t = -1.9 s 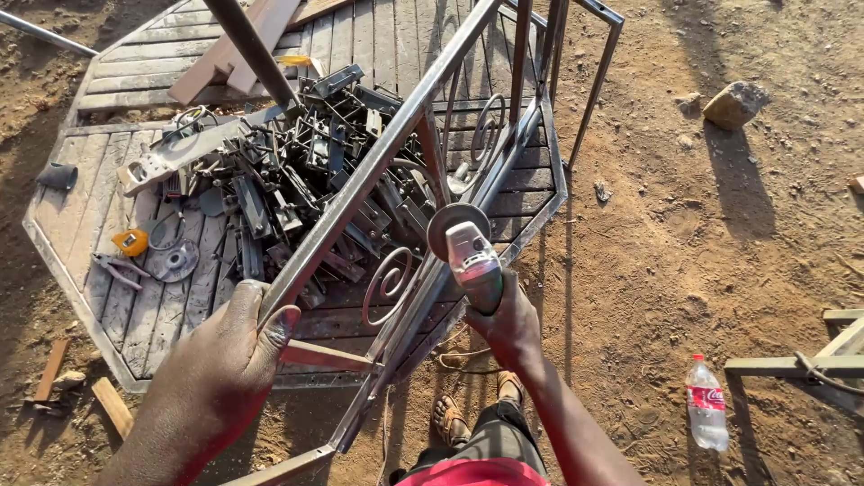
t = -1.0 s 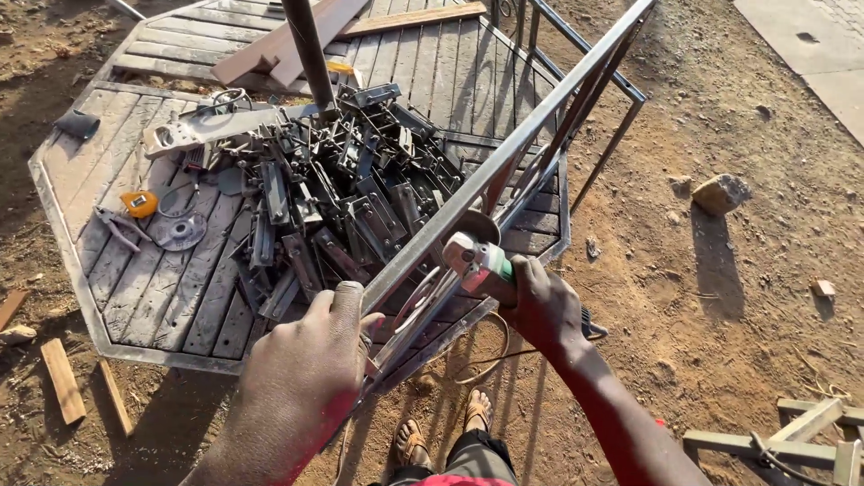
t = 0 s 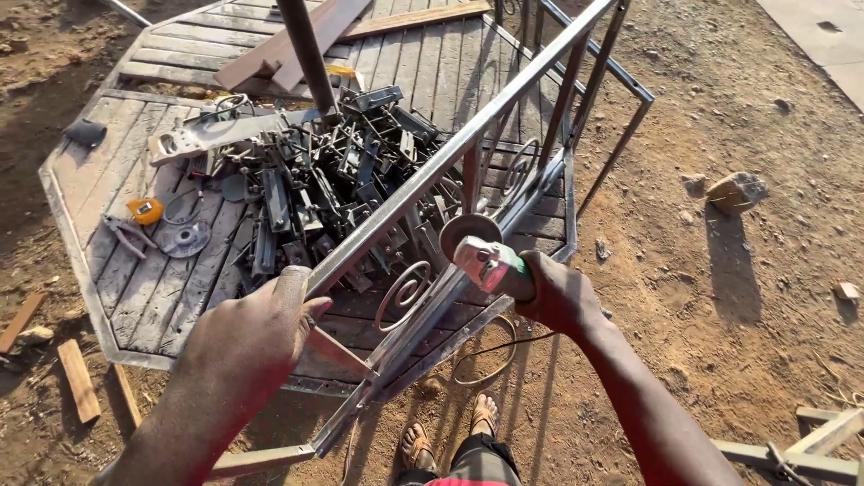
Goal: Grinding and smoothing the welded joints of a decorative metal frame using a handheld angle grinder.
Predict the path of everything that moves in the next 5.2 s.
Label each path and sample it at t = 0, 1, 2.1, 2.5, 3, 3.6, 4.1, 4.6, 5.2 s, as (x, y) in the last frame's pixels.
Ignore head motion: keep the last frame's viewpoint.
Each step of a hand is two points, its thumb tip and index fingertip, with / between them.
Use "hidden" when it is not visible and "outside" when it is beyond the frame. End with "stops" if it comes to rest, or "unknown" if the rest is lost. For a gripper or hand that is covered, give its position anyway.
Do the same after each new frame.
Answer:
green and red angle grinder: (504, 273) (502, 287) (463, 234) (456, 246) (440, 223) (439, 210) (446, 206) (450, 210) (434, 232)
decorative metal frame with scrolls: (432, 229) (436, 213) (414, 223) (402, 227) (398, 223) (386, 217) (390, 216) (394, 220) (388, 226)
left hand: (323, 313)/(295, 301) (295, 286)/(261, 288) (259, 296)/(250, 273) (263, 289)/(258, 280) (252, 284)/(250, 270) (254, 279)/(249, 264) stops
right hand: (518, 299)/(524, 268) (488, 314)/(501, 289) (442, 261)/(459, 228) (427, 275)/(450, 250) (405, 252)/(433, 226) (407, 235)/(435, 207) (417, 227)/(444, 203) (423, 233)/(449, 208) (417, 267)/(438, 235)

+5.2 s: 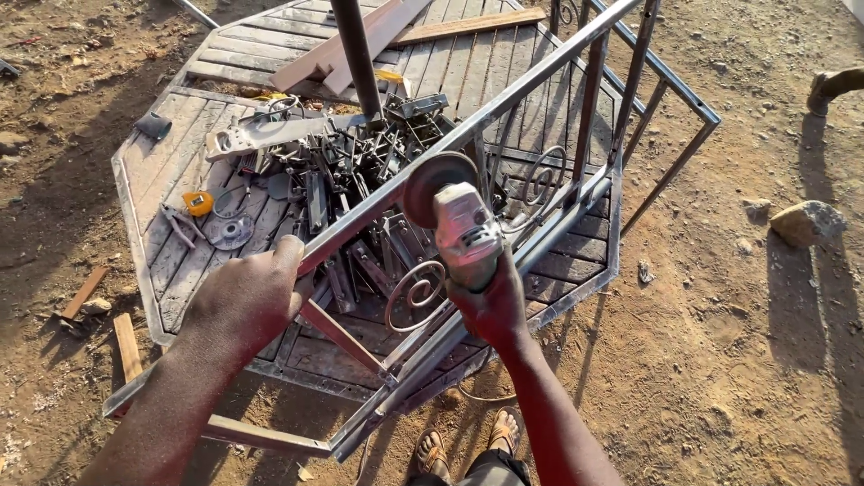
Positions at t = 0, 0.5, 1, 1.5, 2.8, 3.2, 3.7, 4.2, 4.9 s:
green and red angle grinder: (471, 252) (508, 242) (510, 255) (426, 323) (509, 309) (507, 300) (486, 313) (458, 316) (533, 263)
decorative metal frame with scrolls: (425, 243) (438, 246) (433, 271) (409, 301) (473, 274) (472, 267) (457, 262) (438, 257) (466, 270)
left hand: (289, 287)/(288, 268) (297, 296)/(296, 278) (268, 369)/(247, 327) (69, 445)/(193, 399) (319, 302)/(325, 329) (318, 301)/(316, 344) (308, 284)/(296, 345) (290, 265)/(283, 316) (313, 310)/(318, 307)
right hand: (451, 286)/(475, 256) (474, 269)/(500, 239) (480, 290)/(511, 243) (413, 368)/(436, 322) (482, 327)/(485, 319) (488, 321)/(504, 293) (470, 336)/(475, 305) (470, 314)/(433, 313) (523, 273)/(521, 261)

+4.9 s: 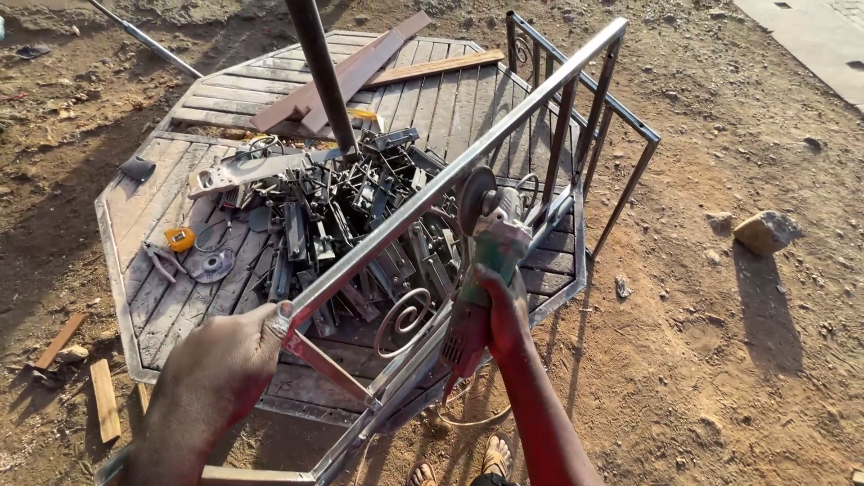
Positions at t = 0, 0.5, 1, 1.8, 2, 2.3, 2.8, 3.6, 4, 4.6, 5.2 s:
green and red angle grinder: (490, 263) (522, 246) (543, 195) (594, 195) (562, 200) (554, 199) (553, 203) (562, 222) (561, 208) (629, 135) (614, 144)
decorative metal frame with scrolls: (425, 270) (448, 265) (490, 224) (468, 221) (473, 218) (478, 217) (484, 218) (477, 224) (475, 225) (498, 216) (496, 217)
left hand: (282, 310)/(289, 312) (329, 301)/(318, 294) (380, 219)/(376, 260) (398, 188)/(362, 215) (402, 183)/(374, 240) (405, 191)/(391, 216) (413, 190)/(397, 211) (398, 191)/(382, 241) (392, 196)/(381, 271) (458, 170)/(444, 183) (460, 165)/(441, 183)
right hand: (480, 272)/(480, 264) (514, 263)/(511, 244) (548, 215)/(534, 195) (598, 227)/(600, 204) (575, 234)/(579, 204) (566, 235)/(570, 199) (567, 240)/(556, 188) (568, 221)/(543, 228) (571, 237)/(545, 203) (608, 160)/(625, 142) (597, 172)/(613, 144)

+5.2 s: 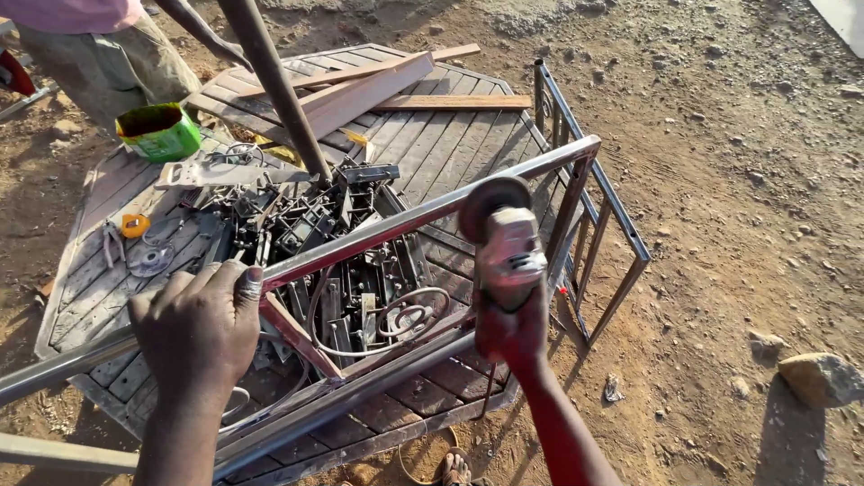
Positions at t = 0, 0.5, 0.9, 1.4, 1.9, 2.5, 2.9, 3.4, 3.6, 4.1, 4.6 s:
green and red angle grinder: (510, 274) (563, 245) (622, 230) (663, 363) outside outside outside outside outside outside (814, 483)
decorative metal frame with scrolls: (300, 337) (305, 331) (305, 330) (331, 361) (352, 437) outside outside outside outside outside (407, 441)
left hand: (259, 269)/(242, 281) (247, 270)/(232, 285) (244, 264)/(229, 297) (386, 281)/(364, 274) (442, 345)/(446, 359) outside outside outside (483, 477)/outside (481, 480)/outside (466, 304)/(436, 333)
right hand: (481, 303)/(508, 274) (536, 277)/(562, 245) (600, 245)/(622, 230) (621, 366)/(642, 360) outside/(751, 485) outside outside outside outside outside/(849, 473) outside

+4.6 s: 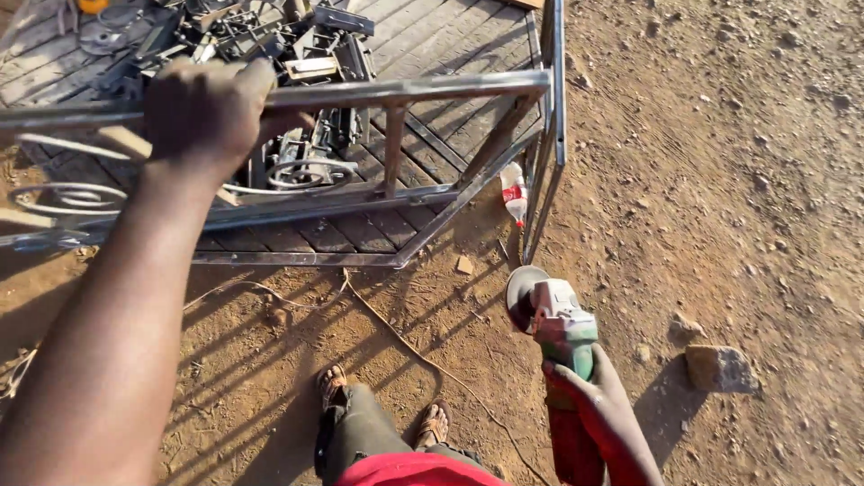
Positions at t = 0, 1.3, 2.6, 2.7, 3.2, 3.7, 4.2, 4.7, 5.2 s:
green and red angle grinder: (570, 351) (358, 175) (419, 188) (416, 196) (352, 221) (399, 256) (480, 273) (482, 268) (477, 264)
decorative metal frame with scrolls: (189, 169) (145, 41) (147, 37) (140, 35) (137, 57) (141, 86) outside outside outside
left hand: (282, 68)/(252, 92) (234, 7)/(180, 0) (237, 5)/(175, 6) (235, 1)/(173, 3) (237, 10)/(177, 4) (194, 46)/(195, 48) outside outside outside
right hand: (550, 367)/(558, 354) (334, 185)/(366, 186) (399, 199)/(428, 203) (396, 207)/(424, 208) (335, 238)/(365, 226) (380, 275)/(408, 265) (460, 287)/(483, 280) (463, 284)/(486, 275) (460, 278)/(479, 266)

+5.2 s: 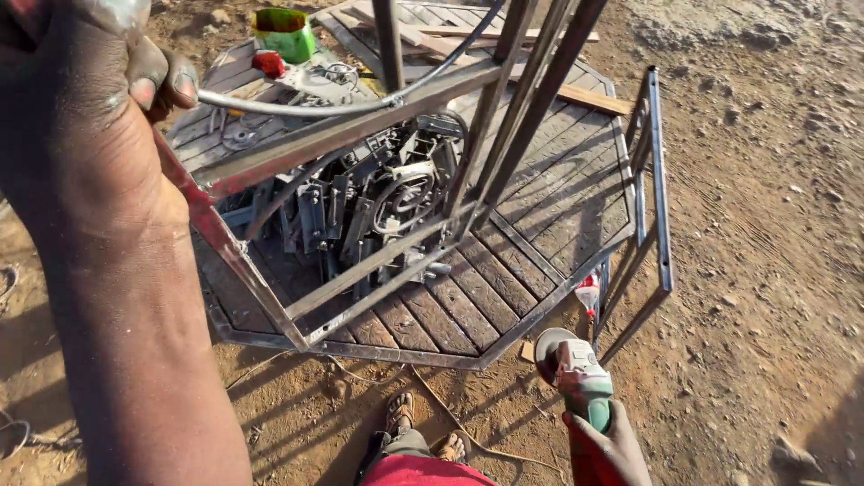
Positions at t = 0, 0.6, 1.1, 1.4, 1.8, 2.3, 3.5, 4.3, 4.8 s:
green and red angle grinder: (587, 400) (643, 434) (676, 339) (631, 285) (599, 262) (562, 274) (556, 288) (372, 296) (387, 302)
decorative metal frame with scrolls: (378, 115) (480, 194) (422, 221) (367, 241) (284, 234) (189, 233) (181, 231) (109, 228) (162, 219)
left hand: outside/(79, 42) (263, 150)/(257, 184) (10, 1)/(108, 83) outside/(61, 76) outside/(42, 27) outside outside/(46, 28) outside outside
right hand: (570, 415)/(586, 400) (622, 450)/(636, 435) (651, 367)/(652, 335) (602, 304)/(612, 280) (560, 276)/(580, 263) (525, 293)/(548, 277) (520, 300)/(541, 280) (344, 329)/(376, 304) (355, 339)/(395, 314)

